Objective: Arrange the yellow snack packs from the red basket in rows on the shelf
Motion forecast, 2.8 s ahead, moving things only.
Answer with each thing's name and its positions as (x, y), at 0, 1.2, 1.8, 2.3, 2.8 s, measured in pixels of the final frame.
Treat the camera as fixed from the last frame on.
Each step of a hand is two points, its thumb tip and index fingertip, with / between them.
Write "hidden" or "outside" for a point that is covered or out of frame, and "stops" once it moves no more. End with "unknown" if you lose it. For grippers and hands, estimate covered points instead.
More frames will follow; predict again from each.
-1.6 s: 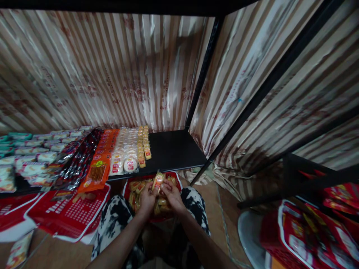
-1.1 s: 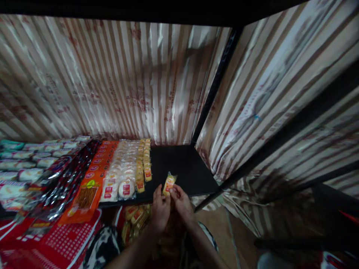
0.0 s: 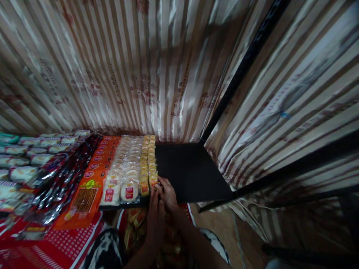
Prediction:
left hand: (159, 202)/(157, 191) (142, 238)/(143, 226) (140, 225)/(142, 215) (137, 228)/(138, 216) (156, 226)/(156, 216)
right hand: (158, 185)/(155, 177) (161, 245)/(155, 232) (147, 215)/(144, 209) (142, 219)/(141, 208) (162, 220)/(162, 208)

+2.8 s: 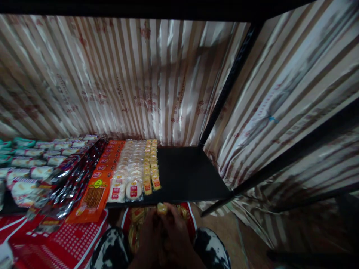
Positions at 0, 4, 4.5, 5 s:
yellow snack pack: (162, 209) (158, 146) stops
left hand: (159, 219)/(158, 211) (148, 231)/(150, 219) (155, 235)/(158, 223) (166, 215)/(166, 209)
right hand: (163, 214)/(163, 204) (154, 221)/(154, 213) (164, 219)/(164, 218) (171, 216)/(171, 208)

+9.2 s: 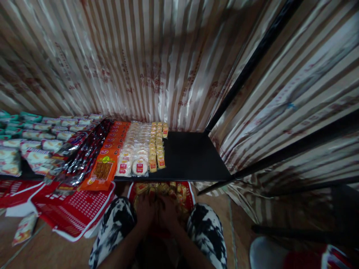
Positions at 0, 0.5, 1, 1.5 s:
left hand: (151, 200)/(151, 195) (138, 192)/(142, 187) (149, 202)/(154, 191) (167, 207)/(167, 193)
right hand: (161, 204)/(157, 196) (149, 195)/(146, 187) (155, 191)/(154, 190) (173, 197)/(174, 195)

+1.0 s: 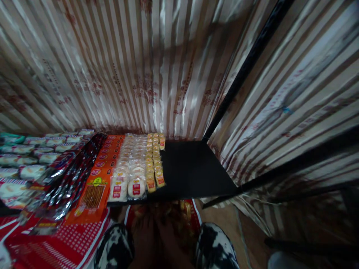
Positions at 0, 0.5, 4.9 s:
yellow snack pack: hidden (177, 214) (163, 146)
left hand: (149, 227)/(154, 212) (170, 234)/(169, 216) (140, 213)/(141, 211)
right hand: (155, 212)/(154, 210) (176, 223)/(176, 219) unknown

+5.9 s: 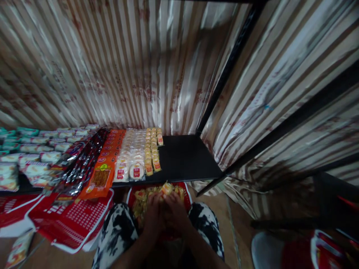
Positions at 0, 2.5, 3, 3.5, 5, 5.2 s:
yellow snack pack: (166, 191) (161, 142) stops

